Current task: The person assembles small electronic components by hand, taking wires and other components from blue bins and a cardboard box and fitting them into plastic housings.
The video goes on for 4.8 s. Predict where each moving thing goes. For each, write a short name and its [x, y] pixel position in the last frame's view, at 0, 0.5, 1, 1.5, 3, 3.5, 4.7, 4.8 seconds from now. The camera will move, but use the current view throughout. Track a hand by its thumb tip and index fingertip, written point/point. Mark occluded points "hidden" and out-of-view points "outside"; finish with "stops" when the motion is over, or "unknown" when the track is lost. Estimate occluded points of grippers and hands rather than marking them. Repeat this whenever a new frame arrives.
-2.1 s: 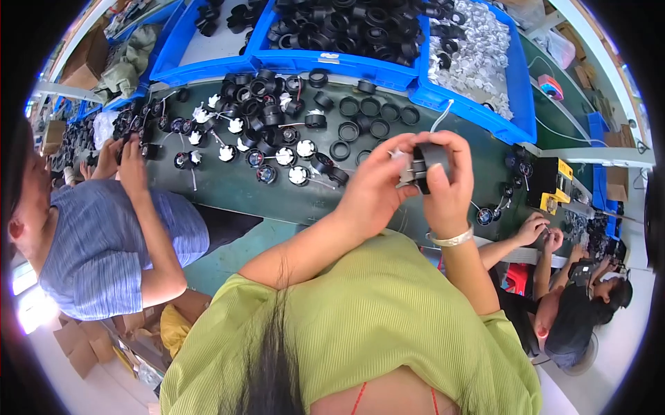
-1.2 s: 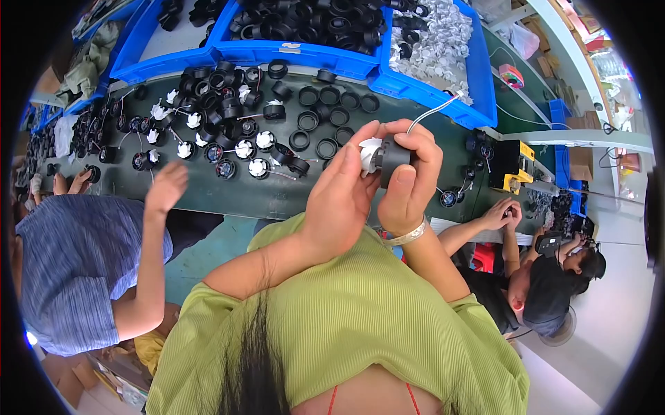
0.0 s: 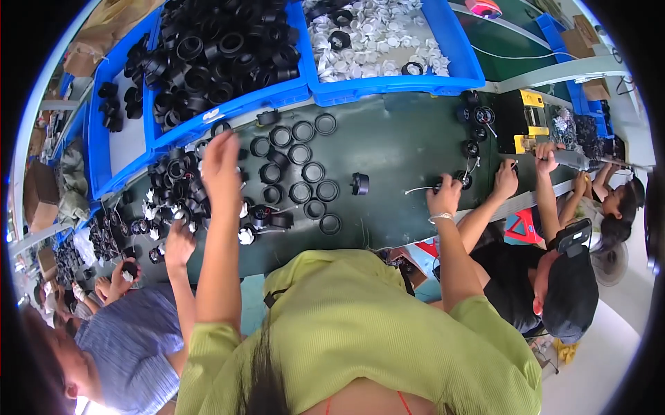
black motor housing with wire: [442, 188] [425, 165] [414, 150] [414, 171] [356, 270] [334, 303] hidden hidden
black motor housing with wire: hidden hidden hidden hidden [443, 123] [443, 123] [455, 115] [453, 117]
left hand: [233, 141]/[229, 131] [330, 75]/[329, 67] [323, 73]/[327, 70] [328, 66]/[327, 65] [304, 161]/[383, 137] [297, 200]/[361, 170] [367, 57]/[359, 49] [369, 61]/[359, 51]
right hand: [432, 191]/[443, 175] [416, 175]/[429, 157] [404, 163]/[416, 141] [403, 181]/[417, 161] [375, 262]/[360, 194] [321, 313]/[321, 265] [441, 135]/[453, 124] [440, 138]/[450, 128]

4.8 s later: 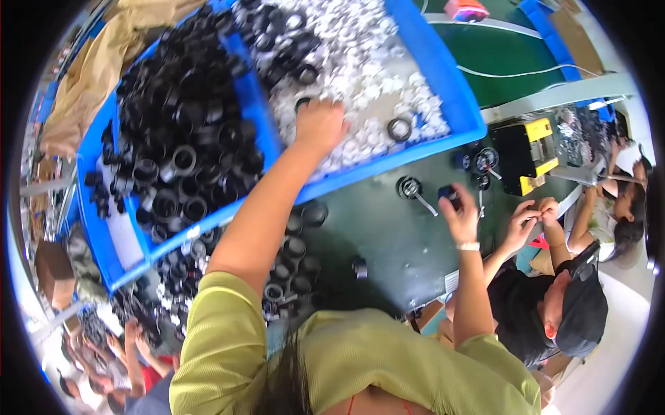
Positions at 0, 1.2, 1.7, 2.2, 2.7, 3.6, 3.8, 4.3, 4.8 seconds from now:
black motor housing with wire: [449, 197] outside outside outside hidden hidden hidden hidden hidden
white plastic impeller: hidden [315, 336] [321, 380] hidden hidden hidden hidden hidden hidden
black motor housing with wire: [408, 188] [408, 188] [408, 188] [408, 188] [406, 189] [405, 231] [386, 309] [353, 365] [335, 406]
white plastic impeller: hidden hidden hidden hidden hidden [309, 261] [316, 322] [326, 382] hidden
left hand: [348, 127]/[334, 116] [294, 312]/[314, 310] [297, 372]/[327, 357] outside/[334, 364] [249, 273]/[235, 264] [297, 235]/[311, 237] [297, 291]/[317, 307] [297, 369]/[339, 356] [294, 410]/[332, 373]
right hand: [438, 202]/[448, 186] [336, 359]/[339, 329] [331, 386]/[328, 382] outside/[329, 398] [386, 214]/[396, 188] [438, 232]/[406, 229] [397, 347]/[386, 304] [341, 401]/[335, 377] [329, 412]/[319, 405]

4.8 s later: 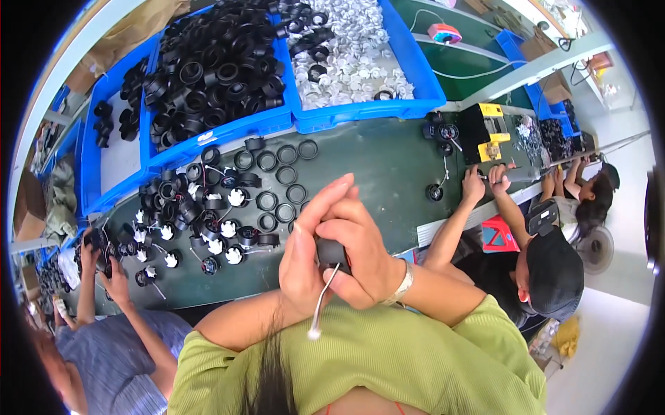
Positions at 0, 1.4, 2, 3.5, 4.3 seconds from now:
black motor housing with wire: [434, 192] [390, 169] [383, 116] [363, 189] [365, 207]
white plastic impeller: hidden hidden [316, 107] [338, 189] hidden
left hand: [294, 213]/[340, 176] [327, 84]/[330, 82] [333, 118]/[325, 100] [320, 161]/[343, 154] [337, 188]/[359, 157]
right hand: [323, 264]/[320, 221] [389, 170]/[393, 164] [406, 125]/[384, 109] [382, 188]/[363, 152] [375, 213]/[356, 190]

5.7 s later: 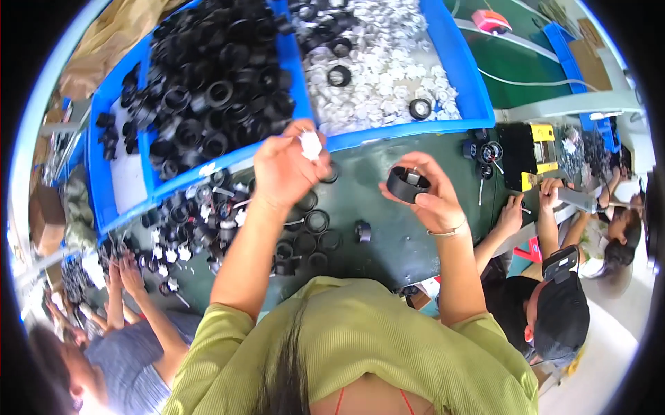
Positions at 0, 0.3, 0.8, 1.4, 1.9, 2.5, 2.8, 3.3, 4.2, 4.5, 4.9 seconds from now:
black motor housing with wire: [407, 185] [397, 258] [337, 339] [332, 355] [313, 285] hidden hidden hidden hidden hidden hidden
white plastic impeller: [310, 145] [323, 249] [321, 306] [322, 331] hidden hidden hidden hidden hidden hidden hidden
black motor housing with wire: hidden hidden hidden hidden hidden [380, 156] [361, 163] [414, 180] [335, 307] [316, 282] [226, 238]
white plastic impeller: hidden hidden hidden hidden hidden hidden hidden [321, 132] [314, 305] [252, 255] [227, 232]
left hand: [285, 134]/[311, 125] [307, 229]/[328, 233] [289, 278]/[333, 272] [302, 314]/[339, 294] [299, 260]/[318, 251] [343, 115]/[338, 97] [369, 100]/[357, 92] [313, 111]/[330, 112] [289, 302]/[324, 250] [290, 276]/[323, 240] [217, 231]/[216, 226]
right hand: [418, 202]/[405, 160] [407, 272]/[397, 214] [343, 334]/[337, 303] [346, 341]/[326, 325] [306, 296]/[311, 261] [382, 171]/[395, 144] [355, 177]/[372, 147] [436, 171]/[405, 157] [342, 317]/[336, 278] [314, 289]/[316, 266] [409, 181]/[423, 163]

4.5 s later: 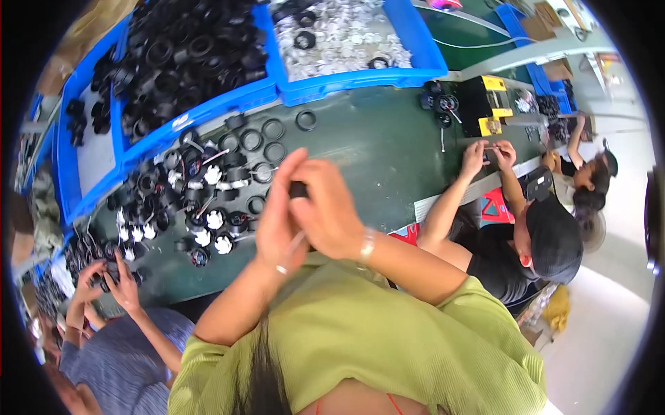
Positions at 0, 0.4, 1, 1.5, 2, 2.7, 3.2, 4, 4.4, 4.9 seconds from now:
black motor housing with wire: [298, 193] [195, 199] hidden hidden hidden hidden hidden hidden hidden hidden
white plastic impeller: [227, 187] [197, 193] hidden hidden hidden hidden hidden hidden hidden hidden
black motor housing with wire: hidden hidden [408, 114] [390, 130] [354, 128] [364, 214] [392, 219] [319, 244] [201, 206] hidden
white plastic impeller: hidden hidden hidden hidden [292, 145] [333, 210] [327, 204] hidden hidden hidden
left hand: [272, 179]/[301, 152] [186, 190]/[185, 189] [340, 58]/[330, 52] [330, 47]/[317, 48] [265, 110]/[290, 114] [313, 168]/[339, 139] [285, 162]/[334, 127] [287, 217]/[330, 170] [191, 190]/[192, 189] [326, 54]/[328, 46]
right hand: [296, 202]/[297, 175] [374, 126]/[385, 109] [404, 125]/[411, 103] [379, 139]/[391, 116] [381, 142]/[347, 90] [358, 228]/[355, 178] [393, 224]/[375, 169] [306, 261]/[310, 214] [387, 106]/[396, 98] [411, 124]/[417, 105]

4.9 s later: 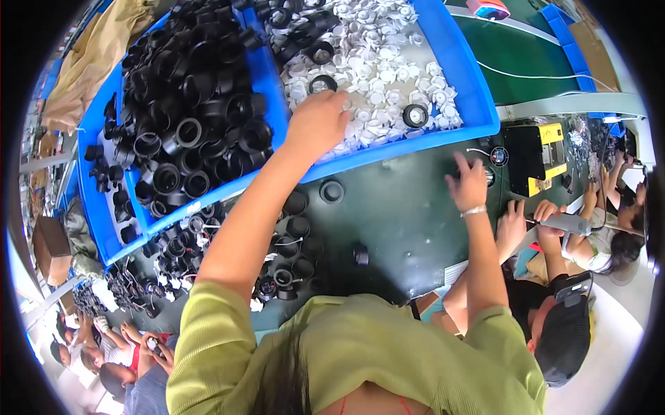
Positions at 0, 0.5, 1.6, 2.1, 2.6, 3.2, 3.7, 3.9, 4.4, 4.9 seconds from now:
black motor housing with wire: hidden [409, 203] [352, 389] [317, 291] hidden hidden hidden hidden hidden hidden
white plastic impeller: hidden [326, 112] [327, 372] hidden hidden hidden hidden hidden hidden hidden
black motor housing with wire: hidden hidden hidden [413, 247] [413, 195] [423, 218] outside outside outside outside
white plastic impeller: hidden hidden hidden hidden hidden [322, 103] [339, 267] [337, 311] [321, 319] [325, 330]
left hand: [343, 113]/[345, 100] [334, 118]/[330, 110] [321, 380]/[351, 349] [307, 285]/[332, 269] [284, 191]/[270, 172] [325, 118]/[318, 100] [351, 282]/[335, 255] [355, 319]/[334, 297] [322, 321]/[316, 289] [300, 316]/[323, 300]
right hand: [449, 179]/[457, 157] [409, 208]/[411, 181] [342, 397]/[353, 372] [311, 306]/[318, 278] [414, 208]/[405, 197] [443, 207]/[416, 191] [355, 316]/[364, 253] [359, 353]/[364, 290] [375, 379]/[372, 313] [353, 380]/[369, 334]

